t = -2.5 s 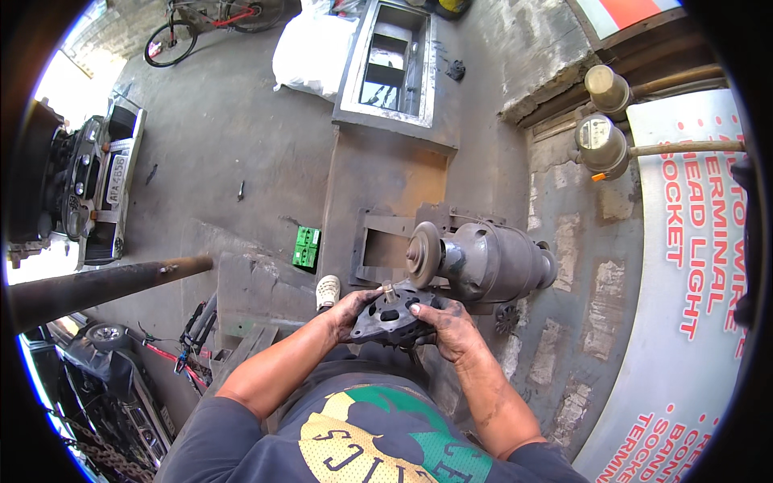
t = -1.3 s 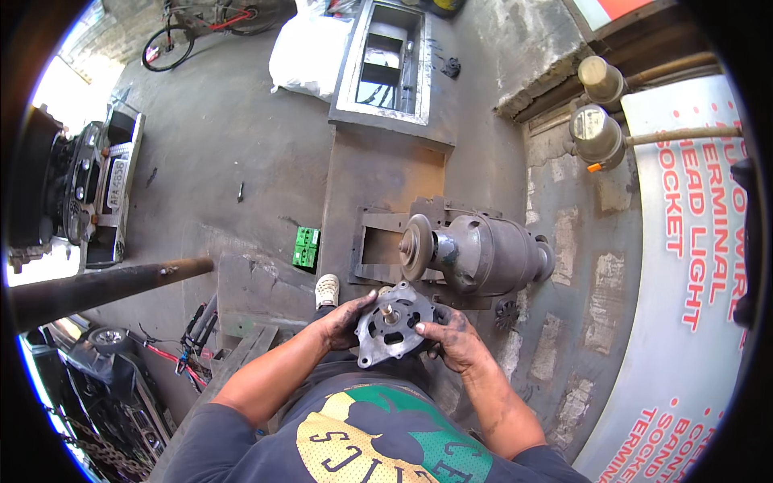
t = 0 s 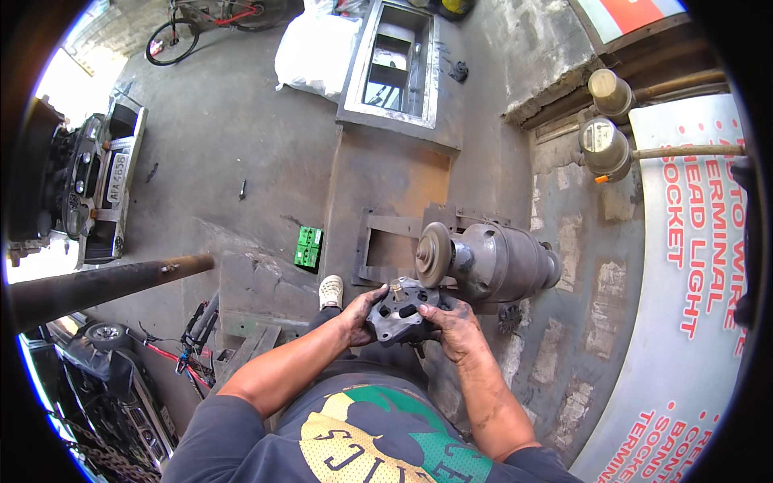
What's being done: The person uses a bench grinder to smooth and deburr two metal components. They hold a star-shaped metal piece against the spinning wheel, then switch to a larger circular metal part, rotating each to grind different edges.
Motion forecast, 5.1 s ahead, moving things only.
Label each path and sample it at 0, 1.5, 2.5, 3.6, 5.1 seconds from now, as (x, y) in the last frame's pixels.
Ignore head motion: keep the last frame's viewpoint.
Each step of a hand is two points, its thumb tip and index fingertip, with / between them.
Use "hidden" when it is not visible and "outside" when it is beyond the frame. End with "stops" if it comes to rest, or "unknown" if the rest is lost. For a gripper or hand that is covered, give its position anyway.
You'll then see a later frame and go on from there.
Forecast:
metal alternator housing with rotor shaft: (402, 312) (404, 333) (409, 314) (408, 313) (415, 306)
right hand: (423, 305)/(422, 300) (432, 332)/(424, 311) (424, 314)/(426, 297) (425, 305)/(422, 297) (438, 302)/(438, 288)

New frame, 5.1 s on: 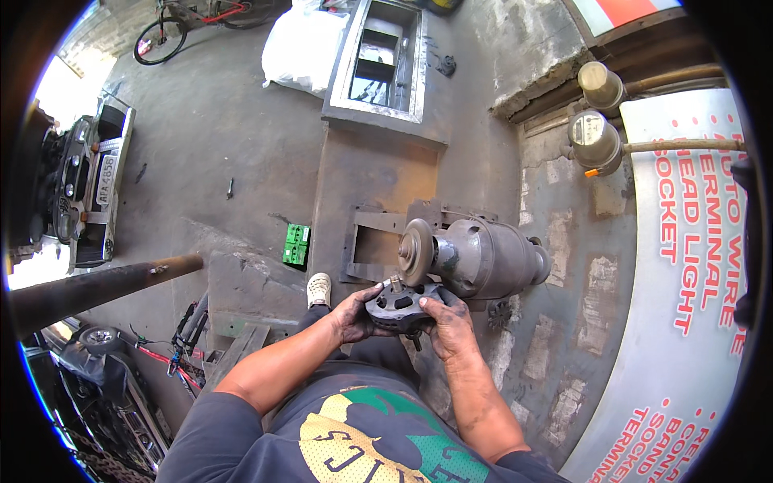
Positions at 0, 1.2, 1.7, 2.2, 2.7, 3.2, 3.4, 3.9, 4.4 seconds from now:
metal alternator housing with rotor shaft: (400, 305) (388, 323) (405, 303) (406, 304) (388, 320) (388, 301) (393, 305) (394, 305) (395, 322)
left hand: (382, 283)/(402, 292) (376, 291)/(393, 301) (390, 279)/(409, 287) (391, 281)/(408, 288) (375, 295)/(393, 302) (377, 283)/(391, 290) (383, 284)/(395, 291) (381, 289)/(395, 292) (383, 310)/(396, 308)
right hand: (423, 302)/(423, 287) (410, 326)/(406, 319) (420, 306)/(419, 299) (424, 306)/(420, 301) (422, 314)/(419, 318) (413, 301)/(411, 296) (421, 303)/(418, 297) (418, 307)/(418, 300) (425, 332)/(430, 330)

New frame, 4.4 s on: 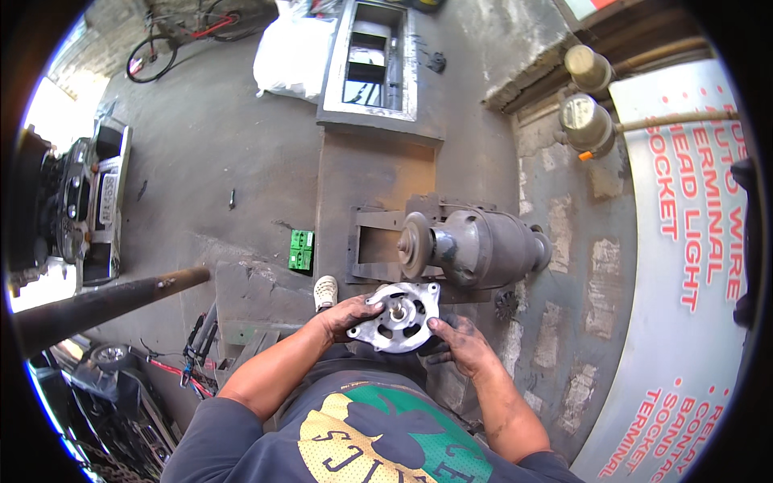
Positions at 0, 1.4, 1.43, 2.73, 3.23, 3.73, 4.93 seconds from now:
metal alternator housing with rotor shaft: (397, 316) (395, 300) (395, 300) (398, 297) (400, 297) (392, 297) (388, 296)
left hand: (384, 305)/(398, 303) (376, 299)/(393, 293) (376, 299)/(393, 293) (381, 288)/(397, 283) (390, 294)/(402, 284) (382, 297)/(392, 286) (381, 293)/(388, 285)
right hand: (428, 323)/(434, 322) (411, 296)/(414, 295) (411, 298)/(414, 295) (412, 303)/(415, 288) (415, 298)/(416, 289) (405, 299)/(406, 289) (401, 296)/(406, 291)

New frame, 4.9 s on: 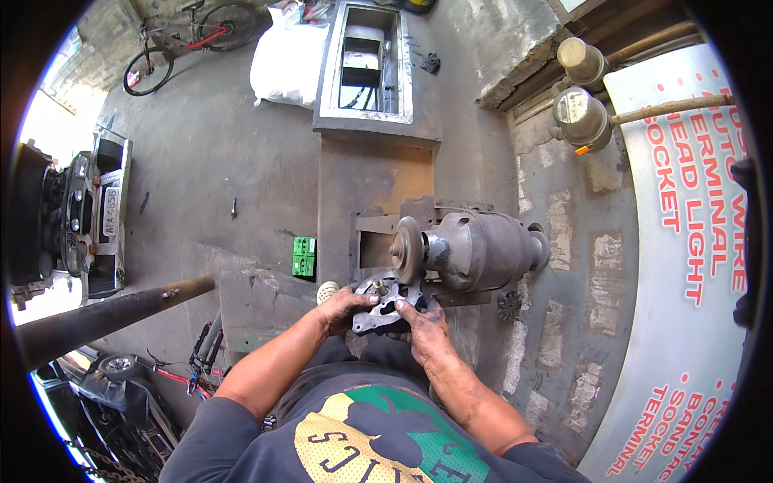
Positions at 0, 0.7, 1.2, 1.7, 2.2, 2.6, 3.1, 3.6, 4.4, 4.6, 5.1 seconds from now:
metal alternator housing with rotor shaft: (386, 302) (388, 301) (388, 301) (398, 306) (388, 322) (393, 330) (397, 313) (404, 316) (401, 313) (394, 310) (387, 305)
left hand: (379, 299)/(386, 290) (384, 297)/(388, 286) (384, 302)/(388, 284) (391, 306)/(394, 284) (378, 334)/(383, 296) (372, 342)/(386, 317) (399, 323)/(372, 283) (413, 316)/(383, 296) (409, 316)/(384, 293) (401, 314)/(381, 292) (390, 312)/(363, 286)
right hand: (398, 302)/(405, 296) (403, 302)/(406, 295) (405, 305)/(409, 297) (412, 312)/(416, 303) (403, 323)/(411, 320) (402, 348)/(414, 329) (415, 310)/(409, 304) (424, 310)/(408, 306) (422, 308)/(410, 303) (413, 305)/(405, 299) (402, 298)/(400, 290)

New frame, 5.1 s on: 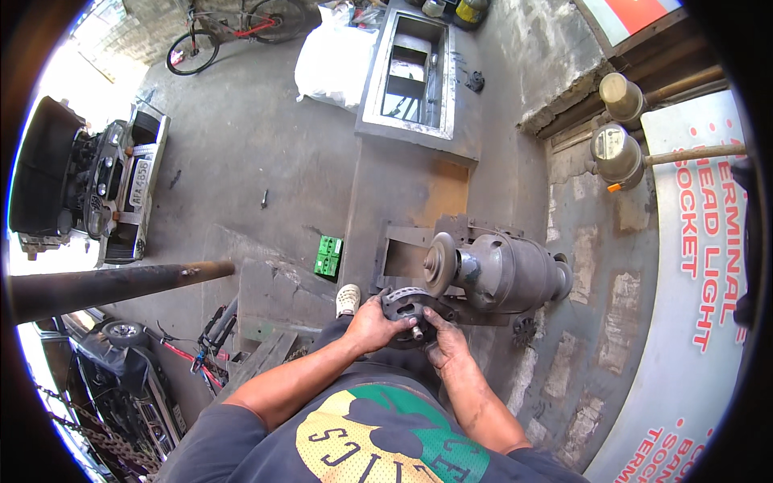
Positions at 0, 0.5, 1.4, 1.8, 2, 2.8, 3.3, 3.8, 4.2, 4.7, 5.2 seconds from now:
metal alternator housing with rotor shaft: (409, 315) (411, 319) (411, 321) (405, 323) (407, 331) (381, 308) (396, 316) (408, 331) (410, 320) (396, 316) (403, 319)
left hand: (412, 323)/(389, 294) (418, 324)/(402, 302) (417, 324)/(402, 305) (399, 338)/(383, 290) (396, 341)/(390, 302) (394, 282)/(381, 273) (407, 309)/(395, 292) (413, 329)/(392, 300) (416, 311)/(396, 294) (404, 305)/(388, 294) (418, 314)/(394, 292)
right hand: (425, 311)/(423, 303) (430, 317)/(426, 311) (429, 316)/(423, 311) (421, 328)/(418, 316) (419, 338)/(414, 326) (411, 311)/(412, 305) (428, 328)/(426, 317) (418, 335)/(423, 318) (429, 311)/(428, 303) (413, 304)/(413, 298) (426, 313)/(414, 306)

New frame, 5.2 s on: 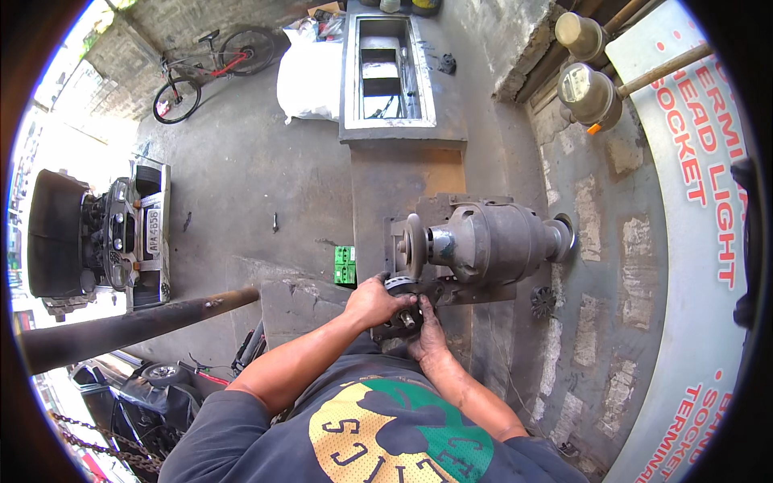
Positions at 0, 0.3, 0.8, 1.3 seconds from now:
metal alternator housing with rotor shaft: (400, 308) (400, 309) (371, 305) (379, 305)
left hand: (411, 300)/(387, 282) (410, 298)/(389, 283) (379, 294)/(368, 279) (383, 296)/(367, 280)
right hand: (422, 298)/(411, 293) (419, 295)/(411, 292) (390, 290)/(388, 290) (393, 290)/(389, 288)

